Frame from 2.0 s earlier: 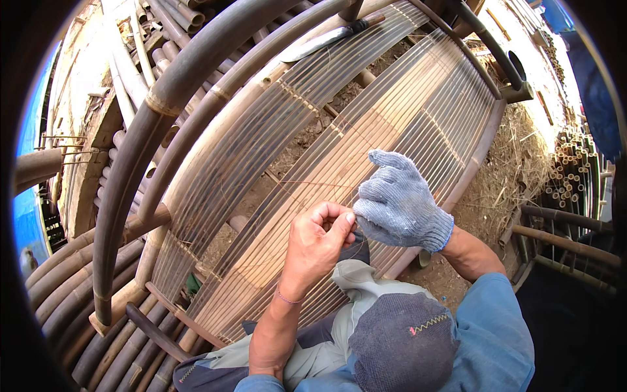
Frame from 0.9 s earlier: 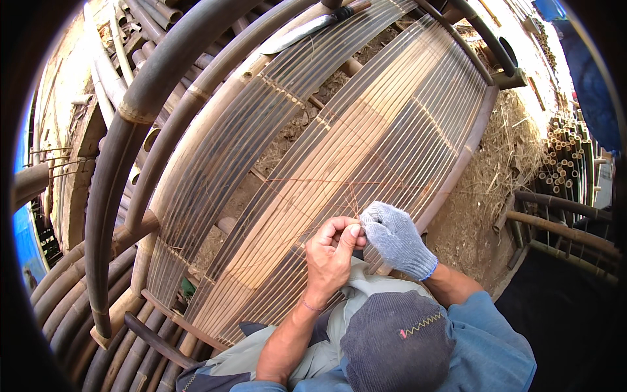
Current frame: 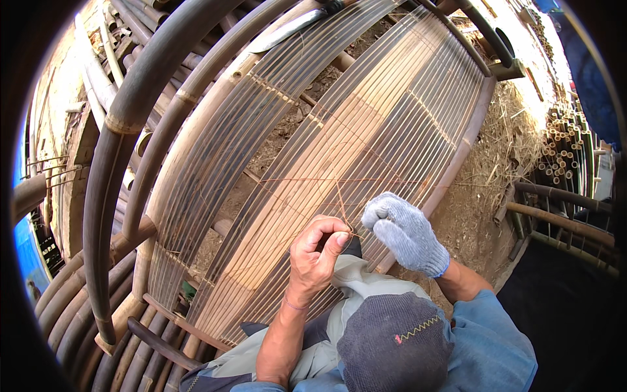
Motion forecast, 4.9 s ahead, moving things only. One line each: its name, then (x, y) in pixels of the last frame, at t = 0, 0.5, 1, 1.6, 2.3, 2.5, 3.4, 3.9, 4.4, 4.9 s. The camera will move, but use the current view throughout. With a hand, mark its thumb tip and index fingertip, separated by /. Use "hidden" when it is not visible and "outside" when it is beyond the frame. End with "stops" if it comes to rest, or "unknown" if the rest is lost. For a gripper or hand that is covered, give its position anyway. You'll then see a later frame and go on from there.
thin copper-colored wire: (345, 214) (343, 215) (341, 214) (321, 212) (321, 201) (320, 199) (324, 194) (310, 183) (352, 197) (350, 191)
left hand: (346, 233)/(345, 230) (343, 235)/(343, 230) (339, 234)/(340, 231) (307, 228)/(314, 226) (313, 226)/(316, 224) (302, 217)/(303, 215) (298, 211)/(301, 208) (299, 193)/(297, 195) (338, 221)/(338, 202) (340, 209)/(337, 208)
right hand: (370, 230)/(369, 225) (372, 213)/(363, 215) (357, 214)/(349, 209) (330, 229)/(322, 217) (329, 203)/(322, 195) (332, 200)/(327, 192) (367, 193)/(343, 188) (335, 205)/(319, 162) (365, 219)/(361, 204) (387, 177)/(383, 140)

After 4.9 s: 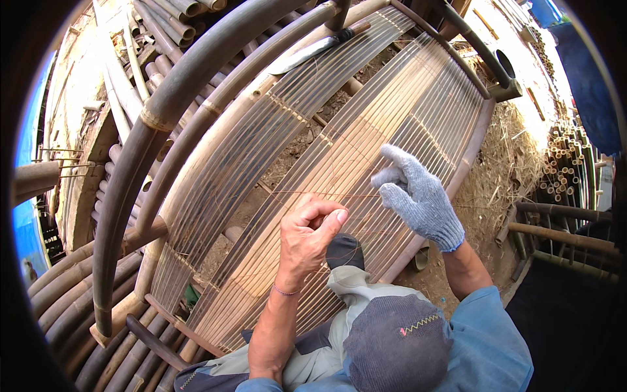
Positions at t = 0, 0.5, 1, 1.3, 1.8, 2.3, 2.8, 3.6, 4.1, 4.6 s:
thin copper-colored wire: (355, 198) (345, 195) (342, 197) (335, 196) (339, 205) (336, 196) (324, 193) (316, 195) (320, 194) (335, 205)
left hand: (346, 214)/(343, 213) (341, 216)/(340, 219) (331, 207)/(331, 208) (331, 213)/(330, 217) (333, 213)/(334, 212) (296, 214)/(296, 207) (300, 201)/(299, 201) (296, 200)/(296, 203) (296, 202)/(296, 197) (313, 209)/(310, 214)
right hand: (387, 186)/(384, 155) (362, 207)/(343, 169) (356, 208)/(355, 199) (349, 205)/(341, 191) (347, 208)/(340, 199) (369, 182)/(363, 178) (348, 180)/(347, 187) (343, 202)/(334, 204) (354, 198)/(345, 198) (359, 206)/(354, 204)

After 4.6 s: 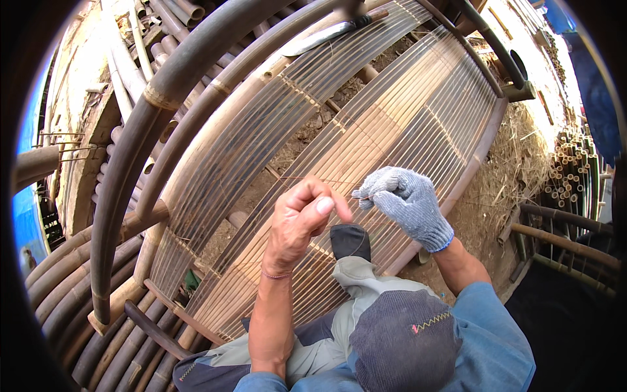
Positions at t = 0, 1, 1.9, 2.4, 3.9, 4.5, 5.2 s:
thin copper-colored wire: (351, 194) (361, 190) (350, 194) (348, 210) (330, 187) (338, 188) (348, 194)
left hand: (329, 198)/(325, 202) (345, 197)/(347, 201) (307, 217)/(297, 199) (308, 242)/(312, 242) (325, 193)/(322, 184) (328, 200)/(330, 197) (328, 214)/(335, 211)
right hand: (374, 197)/(369, 194) (380, 203)/(390, 137) (370, 201)/(371, 194) (354, 228)/(357, 220) (337, 199)/(337, 190) (359, 196)/(351, 170) (359, 198)/(363, 196)

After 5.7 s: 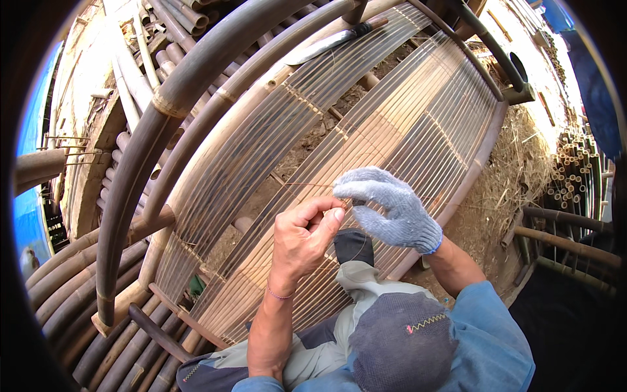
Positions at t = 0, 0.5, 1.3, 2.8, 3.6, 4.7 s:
thin copper-colored wire: (345, 199) (342, 197) (363, 207) (237, 365) (115, 327) (355, 157)
left hand: (341, 211)/(339, 206) (339, 202)/(338, 192) (358, 226)/(356, 226) (231, 373)/(241, 371) (91, 357)/(92, 356) (95, 336)/(90, 321)
right hand: (349, 213)/(344, 191) (347, 204)/(349, 195) (377, 189)/(378, 183) (211, 301)/(182, 254) (279, 158)/(297, 164) (509, 60)/(509, 64)

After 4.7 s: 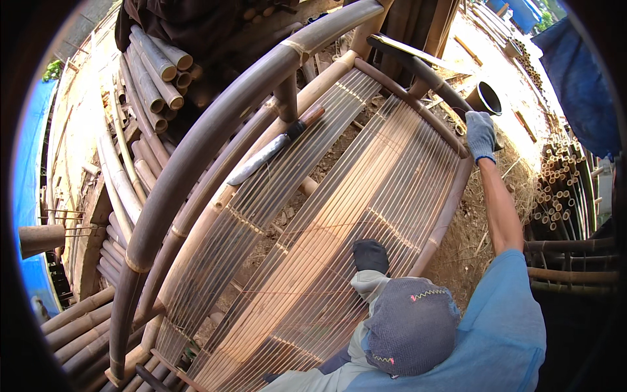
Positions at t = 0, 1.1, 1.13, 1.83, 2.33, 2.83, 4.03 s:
thin copper-colored wire: (313, 245) (339, 223) (339, 226) (343, 223) (330, 227) (349, 224) (371, 226)
left hand: (114, 389)/(108, 378) (333, 221)/(341, 224) (332, 222)/(340, 224) (324, 243)/(331, 248) (351, 299)/(346, 303) (347, 225)/(347, 228) (382, 240)/(381, 241)
right hand: (467, 117)/(467, 121) (381, 236)/(381, 222) (384, 235)/(387, 218) (391, 200)/(382, 202) (358, 198)/(348, 207) (367, 237)/(357, 227) (381, 227)/(374, 222)

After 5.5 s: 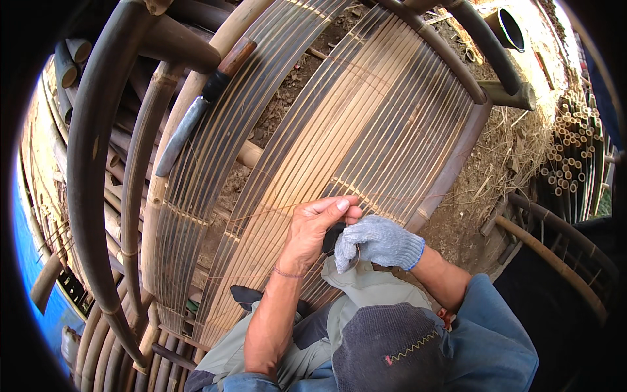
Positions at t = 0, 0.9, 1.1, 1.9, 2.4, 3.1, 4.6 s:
thin copper-colored wire: (355, 206) (304, 204) (319, 206) (489, 372) outside hidden hidden
left hand: (346, 201)/(354, 198) (281, 209)/(284, 211) (296, 215)/(298, 216) outside/(462, 354) unknown
right hand: (349, 259)/(345, 261) (457, 168)/(463, 172) (466, 163)/(462, 164) unknown

